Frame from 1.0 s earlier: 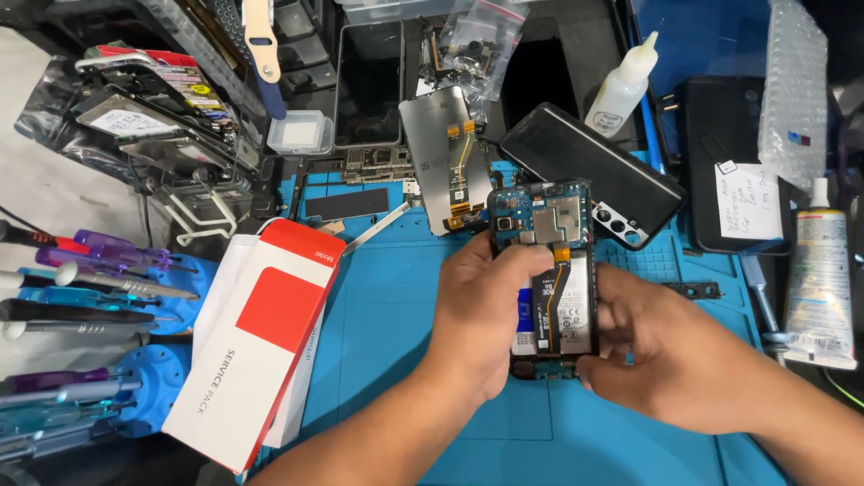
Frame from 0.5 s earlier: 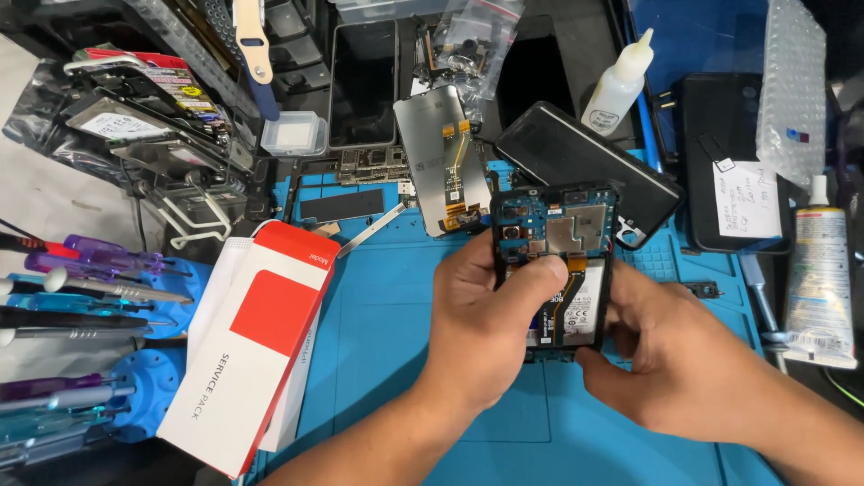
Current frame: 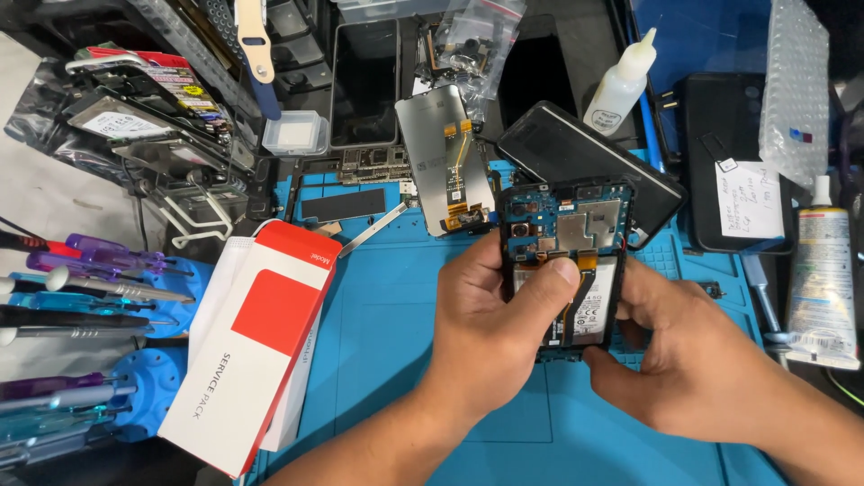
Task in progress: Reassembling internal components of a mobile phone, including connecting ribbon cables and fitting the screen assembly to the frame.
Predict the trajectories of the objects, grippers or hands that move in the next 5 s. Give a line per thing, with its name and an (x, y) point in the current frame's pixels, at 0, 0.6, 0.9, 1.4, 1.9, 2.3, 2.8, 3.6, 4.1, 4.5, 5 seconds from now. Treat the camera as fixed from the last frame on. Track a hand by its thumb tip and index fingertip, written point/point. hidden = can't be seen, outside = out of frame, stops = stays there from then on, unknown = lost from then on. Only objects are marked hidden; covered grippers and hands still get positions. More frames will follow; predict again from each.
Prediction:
opened smartphone with exposed circuit board: (566, 263) (565, 264) (560, 266) (592, 284) (612, 295) (611, 294) (627, 292) (635, 307) (696, 386) (706, 436) (695, 435)
left hand: (565, 263)/(572, 259) (558, 263)/(577, 249) (551, 263)/(566, 263) (578, 287)/(582, 299) (599, 297)/(611, 293) (599, 294)/(616, 283) (615, 309)/(626, 311) (613, 317)/(600, 331) (625, 383)/(664, 347) (641, 459)/(684, 382) (658, 444)/(669, 379)
right hand: (589, 352)/(567, 308) (592, 352)/(577, 319) (587, 356)/(576, 319) (632, 297)/(642, 291) (633, 300)/(652, 284) (636, 289)/(653, 305) (630, 301)/(676, 257) (648, 336)/(689, 251) (675, 397)/(736, 340) (759, 394)/(658, 368) (742, 394)/(653, 382)

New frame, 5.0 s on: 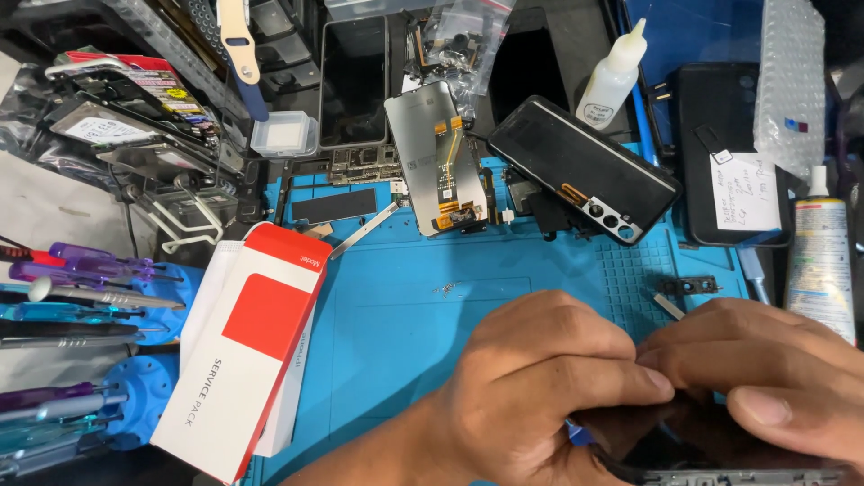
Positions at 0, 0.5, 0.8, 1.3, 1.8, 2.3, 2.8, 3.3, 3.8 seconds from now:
opened smartphone with exposed circuit board: (689, 439) (690, 443) (695, 413) (669, 369) (629, 312) (624, 309) (634, 333) (649, 400) (648, 411)
left hand: (649, 451)/(661, 382) (660, 409)/(664, 392) (628, 397)/(665, 375) (627, 377)/(646, 351) (605, 327)/(601, 336) (625, 337)/(613, 321) (628, 349)/(614, 328) (643, 430)/(629, 349) (647, 446)/(625, 362)
right hand: (737, 395)/(648, 382) (743, 420)/(678, 399) (687, 429)/(726, 377) (654, 392)/(714, 334) (657, 356)/(669, 257) (661, 334)/(661, 291) (661, 354)/(661, 296) (662, 420)/(667, 348) (663, 443)/(663, 358)

